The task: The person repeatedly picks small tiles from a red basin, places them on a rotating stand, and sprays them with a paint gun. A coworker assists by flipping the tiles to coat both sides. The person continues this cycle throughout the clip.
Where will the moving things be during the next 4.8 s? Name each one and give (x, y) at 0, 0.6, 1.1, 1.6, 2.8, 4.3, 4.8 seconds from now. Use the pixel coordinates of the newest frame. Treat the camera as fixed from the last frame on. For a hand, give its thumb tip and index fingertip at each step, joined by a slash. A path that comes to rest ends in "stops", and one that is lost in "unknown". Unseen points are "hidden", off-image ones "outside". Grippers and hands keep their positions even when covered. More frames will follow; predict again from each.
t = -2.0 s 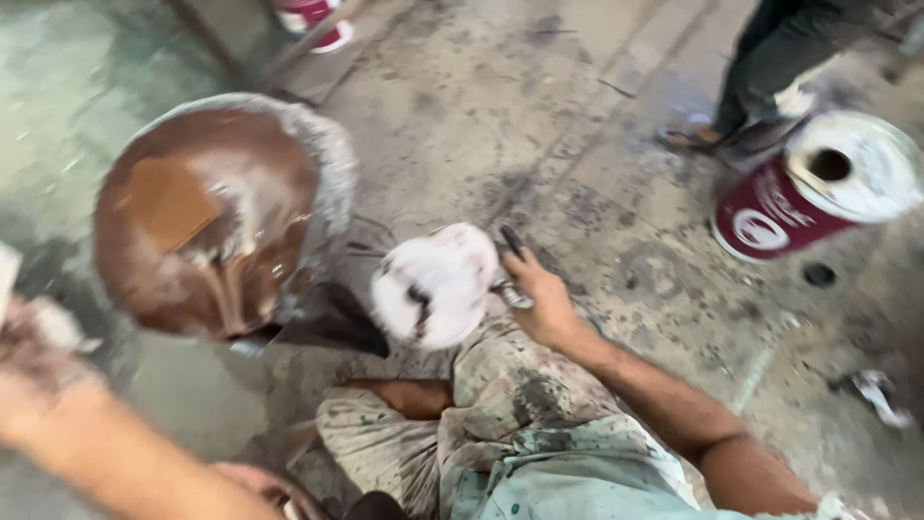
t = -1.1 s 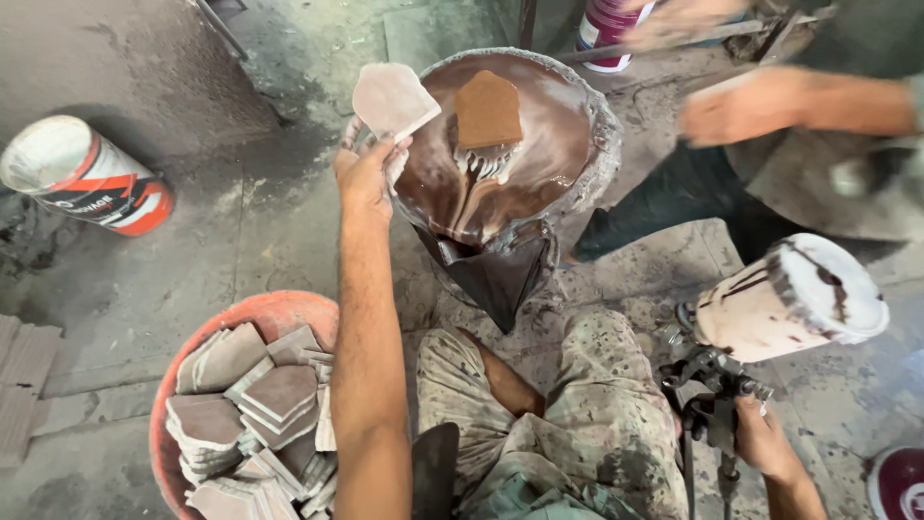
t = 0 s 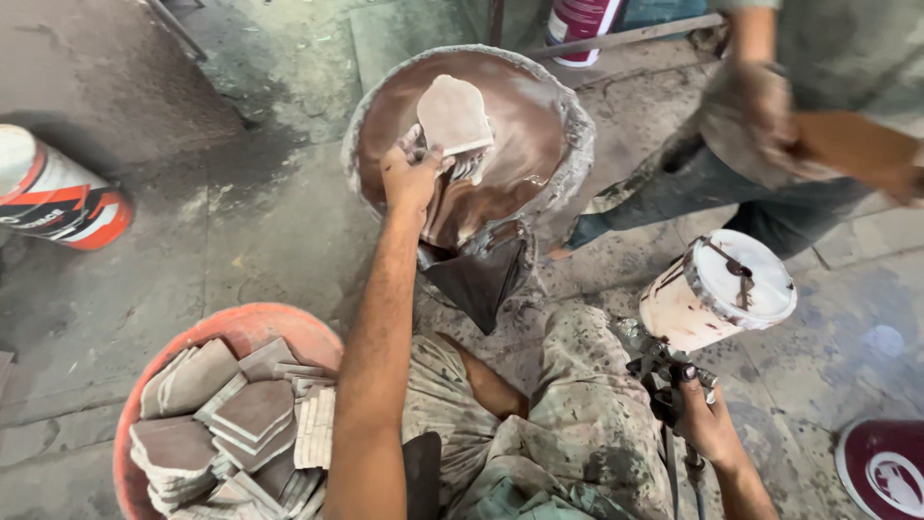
paint spray gun with white cup: (681, 339) (782, 303) (790, 317) (809, 292) (778, 196) (663, 81) hidden
round paint-coated rotating stand: (469, 156) (464, 155) (470, 156) (471, 150) (451, 146) (449, 151) (463, 146)
small shield-shaped tile: (455, 114) (426, 100) stops
left hand: (442, 146)/(426, 124) (370, 169)/(356, 161) (412, 215)/(399, 204) (463, 230)/(456, 218) (460, 251)/(458, 255) (525, 274)/(525, 248) (331, 306)/(333, 295)
right hand: (689, 374)/(671, 372) (797, 344)/(767, 347) (806, 360)/(756, 351) (817, 345)/(764, 330) (791, 255)/(752, 210) (690, 115)/(657, 142) unknown

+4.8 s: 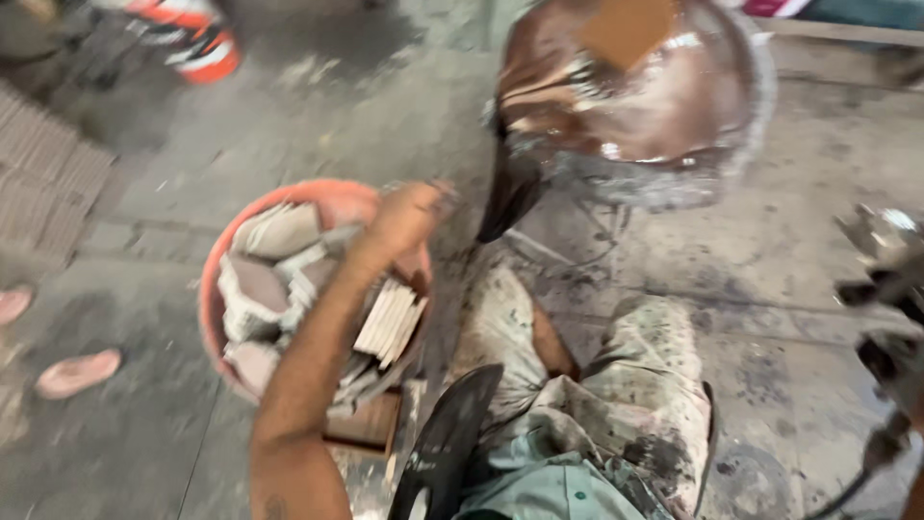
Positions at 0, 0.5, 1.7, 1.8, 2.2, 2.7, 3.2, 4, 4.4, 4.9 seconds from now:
paint spray gun with white cup: hidden hidden (788, 358) (797, 365) (823, 408) (802, 405) (801, 401) (792, 391) (813, 387) outside
small shield-shaped tile: hidden hidden outside outside outside outside outside (544, 6) (622, 43) (632, 4)
left hand: (448, 214)/(451, 205) (348, 301)/(328, 259) outside outside outside (498, 8)/outside (515, 9)/outside (530, 48)/(506, 14) (603, 68)/(592, 44) (625, 241)/(624, 195)

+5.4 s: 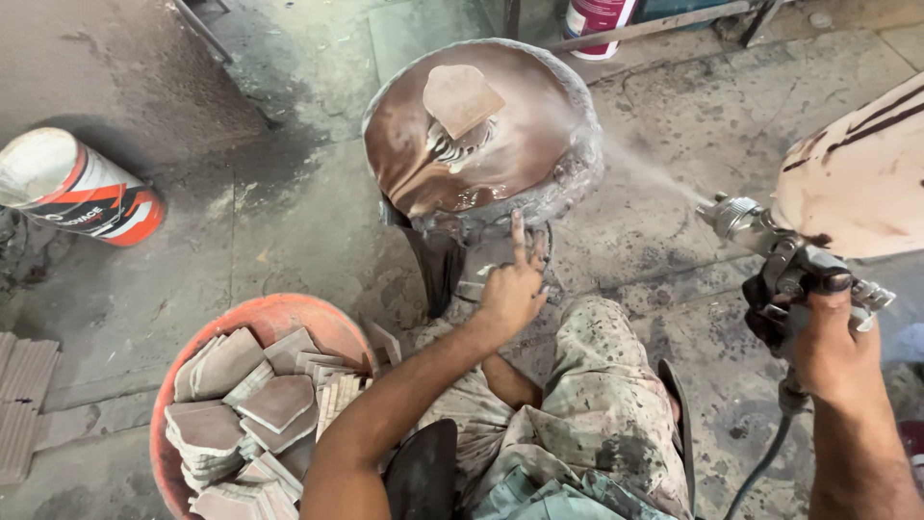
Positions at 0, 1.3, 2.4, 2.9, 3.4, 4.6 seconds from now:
paint spray gun with white cup: (808, 246) (846, 251) (772, 133) (752, 62) (692, 7) (714, 275)
left hand: (545, 292)/(534, 229) (511, 270)/(508, 223) (429, 247)/(426, 200) (482, 253)/(475, 212) (494, 258)/(479, 210) (294, 363)/(287, 360)
right hand: (833, 291)/(794, 304) (867, 292)/(814, 294) (800, 171)/(749, 198) (786, 98)/(727, 118) (730, 31)/(699, 83) (748, 290)/(734, 297)

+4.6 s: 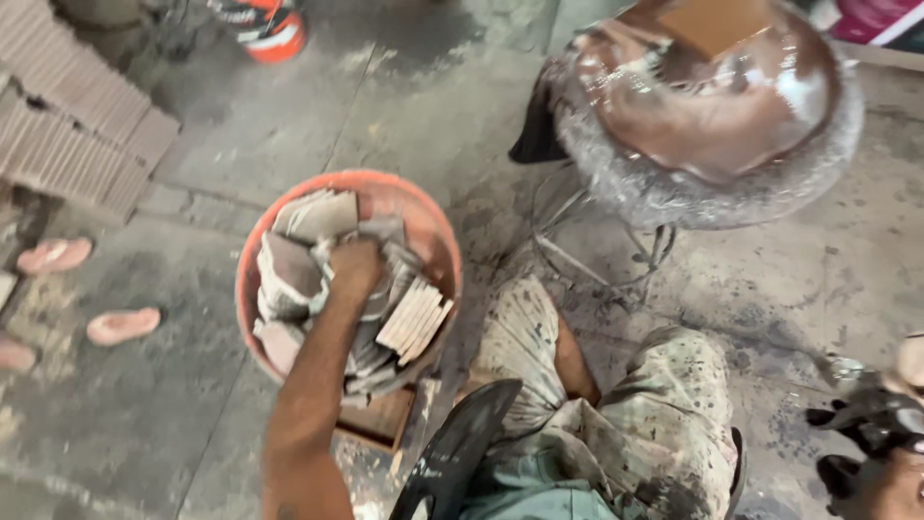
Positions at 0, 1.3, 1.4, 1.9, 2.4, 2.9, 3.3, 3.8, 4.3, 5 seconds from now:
paint spray gun with white cup: (881, 404) (746, 410) (744, 411) (772, 420) (810, 438) (820, 435) (858, 441) outside outside outside
round paint-coated rotating stand: (705, 104) (705, 104) (705, 104) (705, 104) (705, 104) (705, 104) (705, 104) (699, 121) (700, 128) (697, 136)
small shield-shaped tile: hidden (509, 257) (550, 288) (604, 216) (596, 92) (643, 50) (703, 32) (740, 12) stops
left hand: (381, 255)/(376, 249) (479, 228)/(482, 220) (523, 252)/(521, 244) (565, 217)/(567, 182) (569, 117)/(554, 76) (602, 69)/(592, 53) (657, 42)/(651, 39) (577, 172)/(579, 140) (619, 240)/(627, 195) (552, 191)/(566, 142)
right hand: (920, 445)/(888, 438) (757, 448)/(739, 463) (752, 446)/(734, 457) (776, 458)/(752, 466) (810, 476)/(791, 477) (814, 475)/(793, 482) (863, 477)/(830, 475) outside outside outside

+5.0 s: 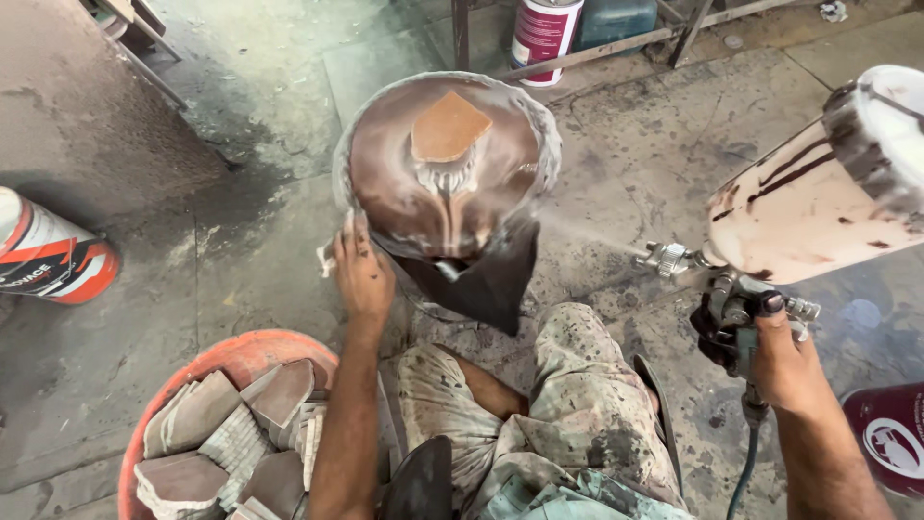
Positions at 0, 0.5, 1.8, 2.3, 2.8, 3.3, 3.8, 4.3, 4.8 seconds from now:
paint spray gun with white cup: (748, 274) (784, 246) (703, 89) (670, 29) (627, 15) (648, 211) (659, 314) (630, 341) (629, 320)
round paint-coated rotating stand: (448, 165) (454, 161) (434, 153) (435, 151) (437, 152) (449, 146) stops
small shield-shaped tile: (280, 391) (280, 391) (280, 391) (280, 391) (280, 391) (280, 391) (306, 366) (336, 335) (377, 288)
left hand: (379, 256)/(364, 216) (481, 302)/(467, 255) (447, 271)/(455, 233) (466, 275)/(473, 232) (470, 277)/(470, 231) (365, 342)/(363, 331) (299, 412)/(270, 363) (367, 367)/(314, 340) (377, 296)/(372, 287)
right hand: (774, 307)/(734, 296) (806, 285)/(760, 294) (732, 120)/(689, 155) (699, 50)/(672, 97) (656, 33)/(635, 75) unknown

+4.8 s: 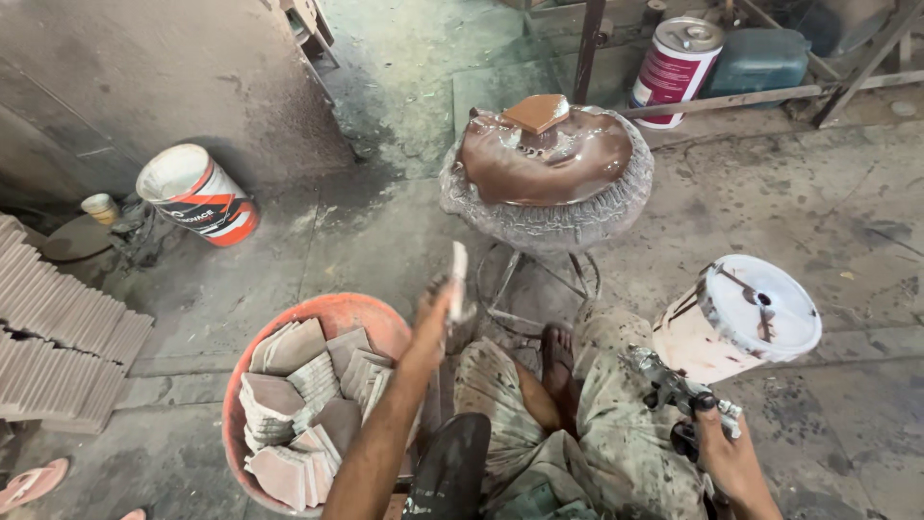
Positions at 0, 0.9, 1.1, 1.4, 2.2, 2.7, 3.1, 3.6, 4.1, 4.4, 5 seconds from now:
paint spray gun with white cup: (690, 368) (682, 388) (683, 389) (692, 392) (703, 400) (758, 369) (839, 241) (808, 235) (819, 289) (844, 334) (887, 333)
small shield-shaped tile: (458, 280) (439, 124) (437, 127) (442, 130) (540, 113) (529, 125) stops
left hand: (456, 286)/(454, 279) (442, 147)/(405, 136) (449, 157)/(404, 140) (448, 163)/(412, 147) (522, 139)/(504, 123) (485, 165)/(474, 155) (468, 203)/(457, 190) (529, 271)/(508, 231) (564, 285)/(565, 254) (475, 233)/(475, 208) (509, 294)/(509, 253)
right hand: (705, 407)/(700, 423) (684, 418)/(693, 425) (687, 420)/(693, 426) (692, 425)/(695, 426) (697, 429)/(701, 417) (770, 407)/(760, 408) (866, 282)/(816, 292) (832, 274)/(779, 274) (841, 327)/(796, 329) (864, 368)/(814, 371) (904, 379)/(862, 378)

